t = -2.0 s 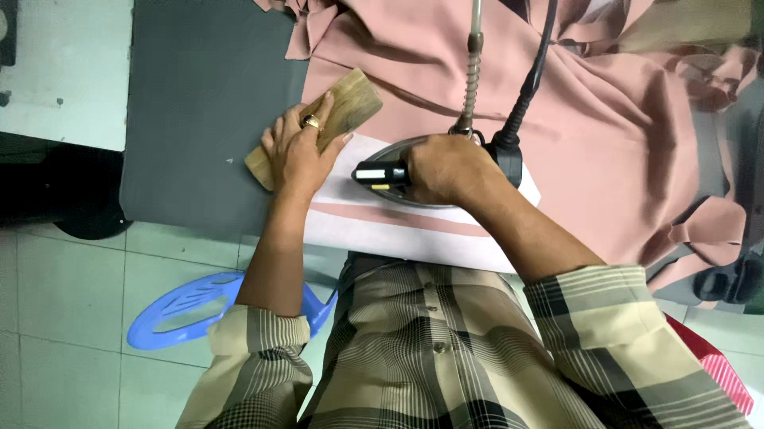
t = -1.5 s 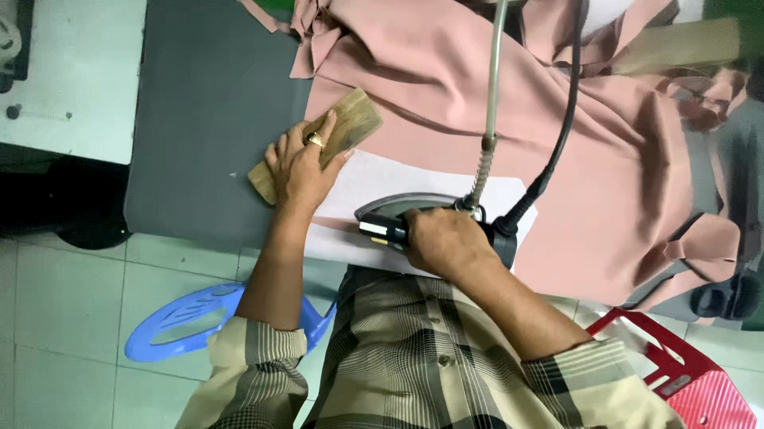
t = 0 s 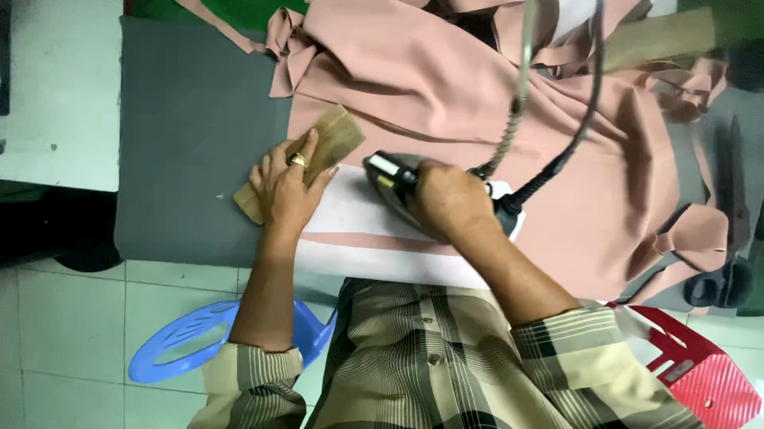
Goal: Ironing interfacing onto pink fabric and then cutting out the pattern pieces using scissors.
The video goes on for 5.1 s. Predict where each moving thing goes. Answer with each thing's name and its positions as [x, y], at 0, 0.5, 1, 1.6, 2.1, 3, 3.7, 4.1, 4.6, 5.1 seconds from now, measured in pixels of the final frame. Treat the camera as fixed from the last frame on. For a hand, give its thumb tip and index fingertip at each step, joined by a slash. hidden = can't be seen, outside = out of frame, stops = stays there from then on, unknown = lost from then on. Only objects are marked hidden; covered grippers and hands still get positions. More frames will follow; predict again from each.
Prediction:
black steam iron: [439, 200] [498, 213] [535, 238] [505, 250] [459, 213] [547, 195] [527, 180] [520, 176] [512, 183] [500, 193]
wooden pressing block: [300, 164] [353, 213] [396, 175] [362, 205] [319, 178] [431, 221] [342, 196] [339, 189] stops
left hand: [330, 174]/[316, 133] [379, 235]/[387, 206] [423, 197]/[423, 170] [382, 230]/[392, 200] [349, 190]/[343, 150] [452, 256]/[439, 239] [369, 211]/[370, 171] [369, 207]/[368, 166] stops
right hand: [424, 187]/[425, 182] [486, 210]/[505, 199] [530, 216]/[530, 234] [493, 243]/[503, 249] [427, 198]/[450, 203] [537, 174]/[552, 184] [495, 177]/[516, 177] [485, 187]/[508, 169] [493, 197]/[505, 181] [484, 210]/[497, 198]

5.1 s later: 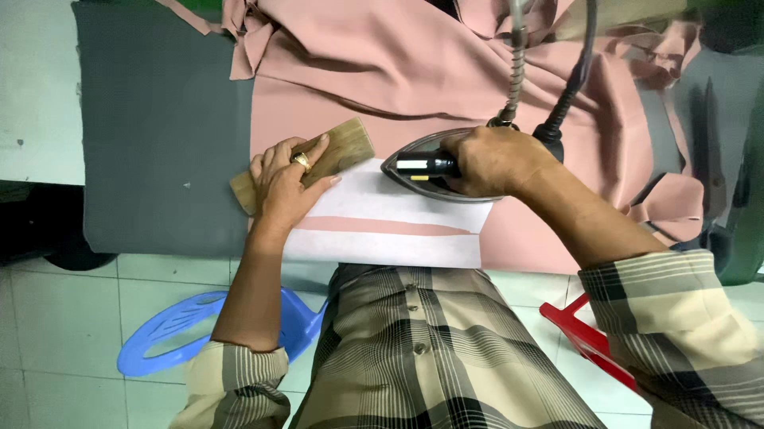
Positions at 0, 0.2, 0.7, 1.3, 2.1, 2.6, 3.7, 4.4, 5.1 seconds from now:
black steam iron: [463, 164] [441, 168] [379, 179] [386, 199] [424, 215] [424, 215] [423, 216] [374, 174] [354, 150]
wooden pressing block: [302, 167] [296, 167] [273, 167] [275, 167] [286, 174] [284, 172] [284, 173] [240, 149] [238, 152]
left hand: [335, 181]/[329, 139] [328, 178]/[319, 136] [301, 182]/[292, 137] [304, 182]/[293, 137] [313, 187]/[307, 143] [314, 185]/[306, 141] [314, 186]/[305, 143] [277, 156]/[244, 119] [275, 155]/[241, 120]
right hand: [447, 182]/[462, 170] [425, 186]/[437, 178] [365, 197]/[371, 187] [373, 220]/[380, 213] [415, 246]/[424, 223] [421, 242]/[428, 226] [419, 245]/[426, 225] [364, 196]/[371, 178] [342, 169]/[355, 155]

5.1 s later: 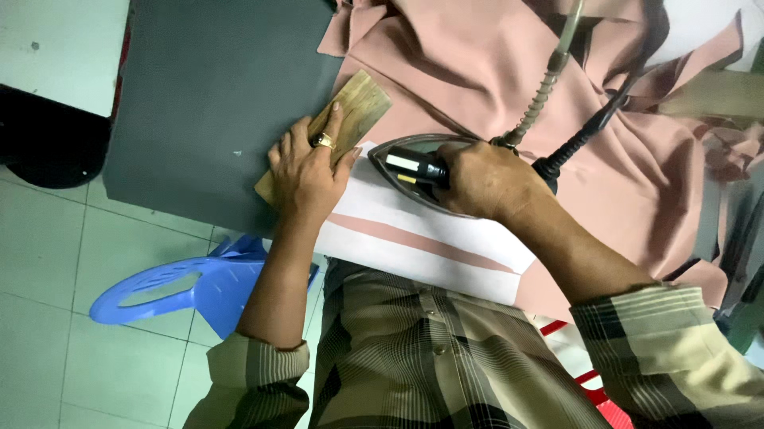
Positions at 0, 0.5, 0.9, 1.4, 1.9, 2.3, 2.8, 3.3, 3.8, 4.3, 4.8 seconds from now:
black steam iron: [454, 175] [445, 206] [491, 234] [570, 264] [576, 269] [572, 261] [599, 243] [550, 283] [557, 261] [595, 236] [501, 208]
wooden pressing block: [323, 139] [329, 139] [338, 152] [439, 229] [467, 209] [472, 203] [456, 215] [395, 193] [413, 219] [411, 203] [361, 155]
left hand: [359, 153]/[338, 107] [364, 153]/[347, 105] [367, 178]/[374, 128] [449, 259]/[477, 233] [478, 238]/[503, 213] [487, 234]/[502, 210] [465, 245]/[492, 219] [414, 219]/[433, 184] [429, 250]/[450, 224] [424, 232]/[448, 197] [386, 180]/[393, 132]
right hand: [437, 192]/[450, 179] [424, 225]/[439, 217] [471, 238]/[486, 225] [565, 270]/[576, 263] [572, 276]/[579, 276] [576, 268]/[586, 266] [597, 241]/[605, 239] [542, 309]/[547, 299] [546, 278]/[561, 268] [571, 242]/[579, 240] [487, 222]/[486, 210]

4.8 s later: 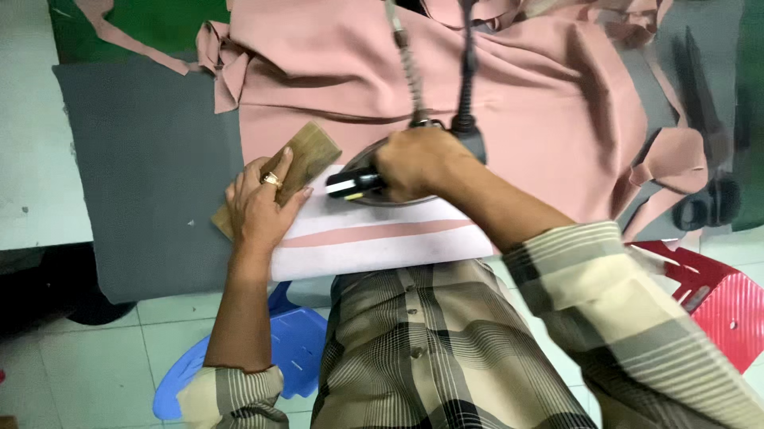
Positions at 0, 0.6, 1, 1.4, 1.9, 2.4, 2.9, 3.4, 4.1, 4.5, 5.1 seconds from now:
black steam iron: [403, 170] [509, 202] [618, 206] outside outside outside outside outside outside hidden hidden
wooden pressing block: [277, 181] [336, 223] [446, 206] [459, 165] [423, 185] [255, 201] [161, 167] [155, 165] stops
pink fabric with white interfacing: [430, 119] [430, 119] [430, 119] [430, 119] [430, 119] [430, 119] [430, 119] [407, 112] [412, 107] stops
large blue-handled scissors: [709, 145] [709, 145] [709, 145] [709, 145] [709, 145] [709, 145] [709, 145] [709, 145] [709, 145] [704, 145] [547, 257]
left hand: [310, 193]/[291, 150] [362, 242]/[368, 211] [475, 227]/[494, 188] [500, 178]/[488, 163] [458, 188]/[448, 157] [287, 198]/[247, 169] [205, 160]/[174, 135] [223, 103]/[223, 110] [326, 207]/[300, 172] [457, 252]/[438, 226] [379, 234]/[376, 200]
right hand: [398, 188]/[398, 178] [493, 222]/[500, 200] [598, 195]/[607, 185] outside outside [574, 105]/[580, 85] [490, 140]/[504, 105] [480, 103]/[514, 63] [474, 203]/[503, 154] [696, 207]/[724, 181] unknown

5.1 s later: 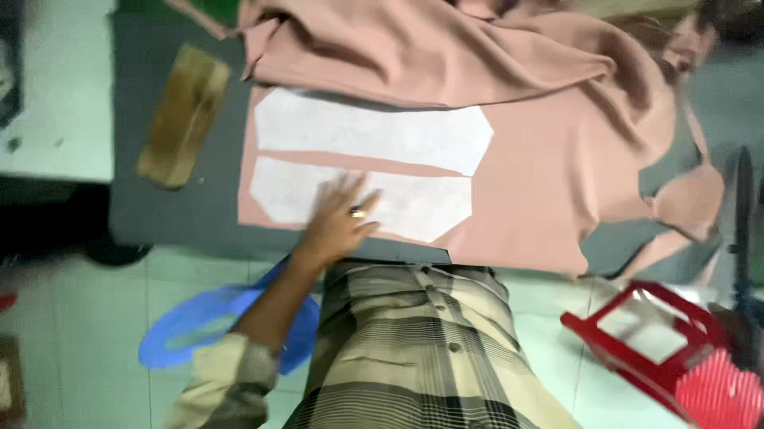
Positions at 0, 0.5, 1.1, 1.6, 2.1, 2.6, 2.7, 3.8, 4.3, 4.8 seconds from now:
large blue-handled scissors: [544, 278] [393, 345] [377, 285] [370, 289] [392, 278] [441, 330] [478, 337] [501, 252] [480, 242] [449, 227]
thin pink fabric strip: hidden hidden hidden hidden hidden hidden hidden [447, 259] [426, 251] [400, 239]
left hand: [380, 224]/[383, 190] [391, 252]/[407, 242] [404, 247]/[418, 237] [403, 243]/[416, 235] [401, 243]/[416, 236] [401, 246]/[410, 234] [404, 246]/[403, 239] [415, 245]/[419, 244] stops

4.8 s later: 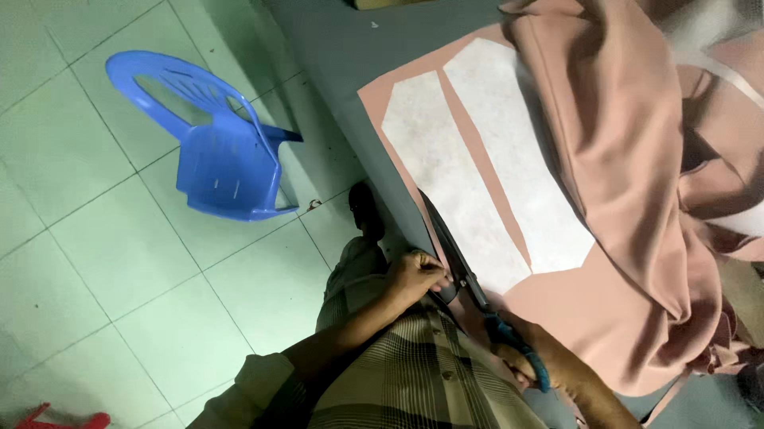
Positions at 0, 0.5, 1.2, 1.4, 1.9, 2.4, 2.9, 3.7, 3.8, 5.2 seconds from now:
large blue-handled scissors: [472, 280] [459, 243] [444, 214] [422, 266] [362, 196] [365, 182] [353, 263] [446, 346] [445, 347] [555, 360]
thin pink fabric strip: [437, 248] [430, 235] [416, 210] [313, 97] [324, 62] [326, 60] outside [362, 7] stops
left hand: [445, 270]/[445, 273] [443, 269]/[445, 274] [415, 242]/[414, 245] [291, 54]/[294, 58] [368, 109]/[382, 90] [368, 93]/[371, 96] [389, 19]/outside [453, 265]/[489, 255] [452, 266]/[490, 256] [487, 279]/[493, 214]
right hand: [499, 356]/[487, 322] [485, 309]/[478, 299] [473, 285]/[464, 253] [429, 314]/[421, 291] [321, 240]/[333, 231] [318, 228]/[337, 226] [306, 301]/[320, 285] [396, 379]/[401, 355] [397, 382]/[402, 362] outside/[562, 394]

